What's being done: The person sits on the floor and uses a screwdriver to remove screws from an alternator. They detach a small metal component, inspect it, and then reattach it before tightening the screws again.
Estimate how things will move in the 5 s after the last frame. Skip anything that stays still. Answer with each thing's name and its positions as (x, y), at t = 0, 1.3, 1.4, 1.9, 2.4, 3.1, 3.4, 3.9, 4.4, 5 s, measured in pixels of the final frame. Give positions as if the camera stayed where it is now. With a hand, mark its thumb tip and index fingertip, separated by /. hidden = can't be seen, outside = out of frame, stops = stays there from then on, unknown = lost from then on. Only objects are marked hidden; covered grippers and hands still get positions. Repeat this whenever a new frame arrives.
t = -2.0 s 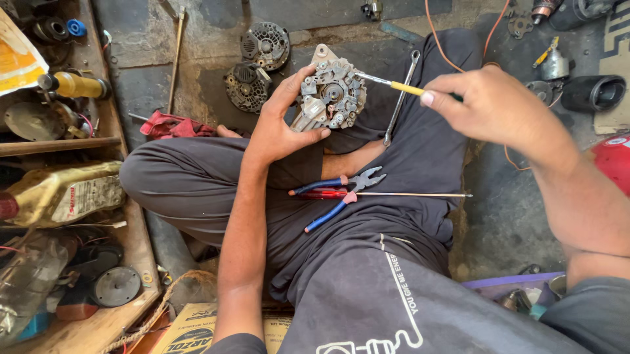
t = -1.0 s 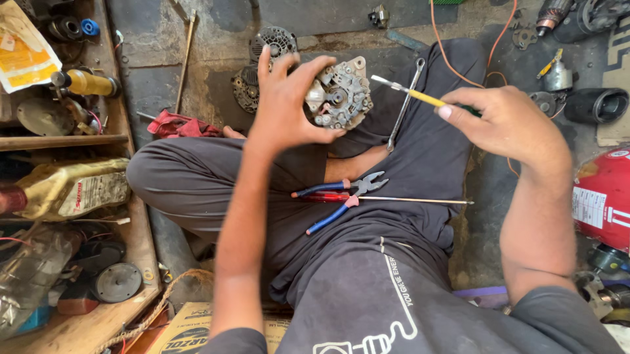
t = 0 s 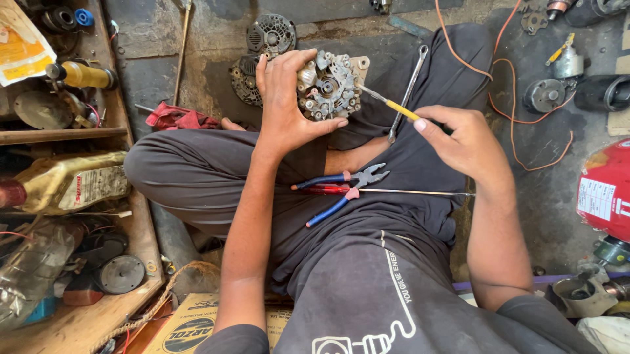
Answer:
screwdriver with green handle and yellow shaft: (411, 116) (378, 127) (378, 128) (381, 137) (382, 136) (380, 136) (386, 142) (382, 143) (385, 138) (387, 136)
right hand: (417, 123)/(416, 117) (378, 129)/(368, 142) (379, 131)/(368, 143) (390, 135)/(362, 136) (383, 141)/(360, 136) (383, 140)/(361, 136) (390, 147)/(368, 145) (381, 149)/(368, 139) (383, 148)/(380, 133) (379, 141)/(387, 118)

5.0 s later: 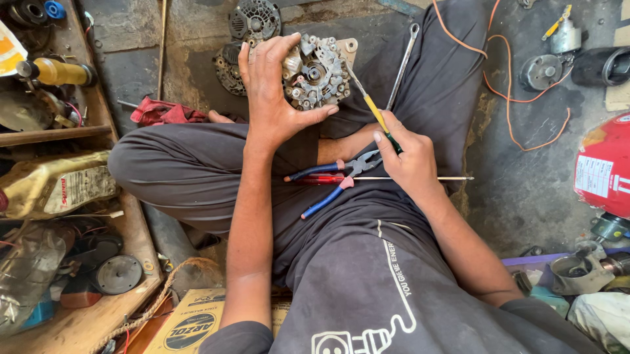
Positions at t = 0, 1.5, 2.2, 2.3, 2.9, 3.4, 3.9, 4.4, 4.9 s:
screwdriver with green handle and yellow shaft: (382, 123) (408, 87) (404, 89) (403, 88) (402, 89) (421, 66) (414, 44) (413, 34) (460, 23)
right hand: (374, 129)/(381, 103) (418, 89)/(406, 81) (409, 92)/(404, 82) (409, 91)/(404, 79) (408, 94)/(407, 81) (426, 75)/(430, 63) (422, 53)/(424, 37) (422, 41)/(423, 28) (465, 29)/(470, 20)

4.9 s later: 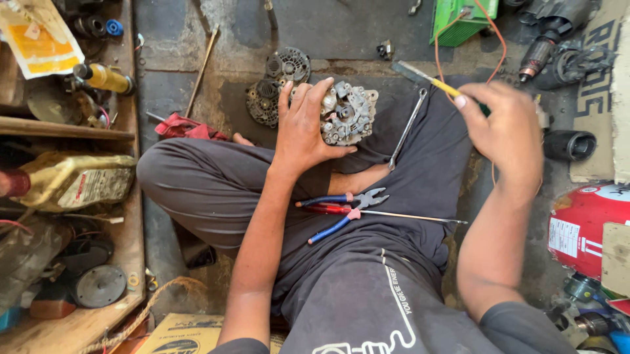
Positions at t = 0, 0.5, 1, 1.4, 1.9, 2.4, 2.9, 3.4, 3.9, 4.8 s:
grey metal alternator: (345, 114) (347, 114) (343, 114) (341, 114) (342, 113) (345, 113) (331, 110) (331, 109) (329, 110) (327, 116)
screwdriver with green handle and yellow shaft: (456, 93) (406, 142) (419, 120) (420, 104) (404, 114) (381, 102) (386, 109) (386, 112) (381, 112) (379, 111)
left hand: (353, 150)/(328, 80) (353, 149)/(326, 81) (360, 146)/(323, 81) (361, 146)/(324, 80) (361, 149)/(323, 79) (362, 143)/(329, 85) (350, 140)/(314, 85) (347, 142)/(315, 84) (347, 142)/(310, 83) (363, 138)/(300, 100)
right hand: (460, 99)/(463, 93) (412, 145)/(406, 137) (424, 125)/(421, 113) (426, 109)/(422, 96) (409, 119)/(407, 106) (373, 105)/(368, 94) (364, 112)/(366, 95) (360, 116)/(366, 99) (358, 114)/(362, 97) (371, 109)/(364, 106)

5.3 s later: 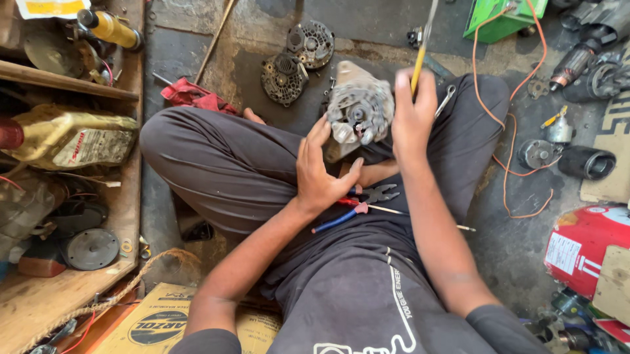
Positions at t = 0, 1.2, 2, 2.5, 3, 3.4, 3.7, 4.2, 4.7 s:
screwdriver with green handle and yellow shaft: (414, 81) (403, 139) (387, 196) (415, 187) (376, 175) (372, 182) (431, 173) (457, 160) (431, 145)
left hand: (358, 160)/(326, 125) (380, 122)/(345, 66) (399, 199)/(423, 168) (299, 125)/(318, 153) (304, 119)/(314, 152) (341, 132)/(348, 165) (375, 151)/(406, 166) (418, 174)/(408, 167) (385, 129)/(339, 79)
right hand: (402, 70)/(398, 77) (368, 141)/(394, 150) (413, 218)/(421, 191) (418, 199)/(428, 176) (396, 200)/(402, 175) (389, 204)/(397, 186) (497, 197)/(504, 176) outside/(533, 184) (572, 188)/(482, 155)

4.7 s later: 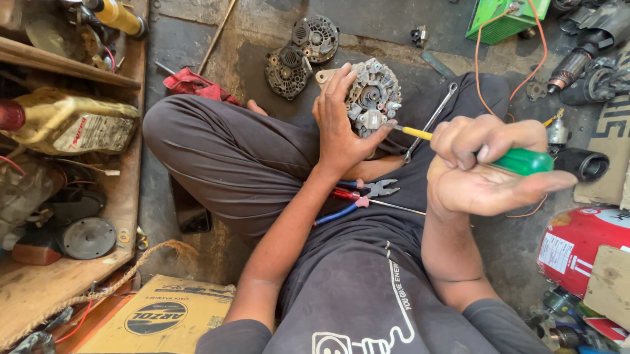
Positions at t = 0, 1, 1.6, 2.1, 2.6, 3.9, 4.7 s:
grey metal alternator: (368, 97) (369, 101) (371, 102) (370, 103) (380, 100) stops
screwdriver with green handle and yellow shaft: (441, 140) (435, 124) (434, 130) (439, 131) (469, 119) (454, 126) (457, 127)
left hand: (392, 125)/(350, 73) (387, 124)/(349, 66) (387, 124)/(354, 65) (384, 126)/(352, 66) (394, 138)/(376, 78) (401, 131)/(389, 104) (394, 130)/(362, 61)
right hand: (580, 184)/(491, 151) (520, 124)/(490, 123) (506, 130)/(477, 146) (508, 137)/(484, 151) (529, 110)/(462, 122) (412, 130)/(425, 130) (417, 119)/(429, 100)

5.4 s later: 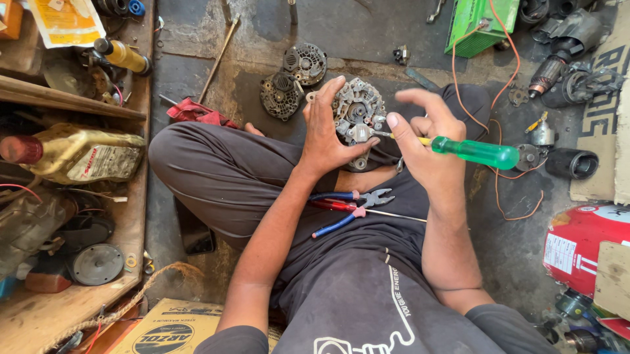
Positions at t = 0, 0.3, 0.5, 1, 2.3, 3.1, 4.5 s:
screwdriver with green handle and yellow shaft: (435, 145) (431, 131) (439, 140) (434, 128) (440, 128) (425, 134) (377, 135)
left hand: (375, 141)/(338, 80) (376, 142)/(338, 79) (376, 143)/(339, 79) (376, 143)/(368, 106) (375, 139)/(373, 125) (340, 138)/(336, 122) (373, 145)/(320, 93)
right hand: (395, 121)/(405, 103) (388, 124)/(395, 109) (396, 119)/(404, 103) (395, 122)/(401, 105) (399, 120)/(407, 111) (386, 122)/(389, 128) (432, 140)/(406, 124)

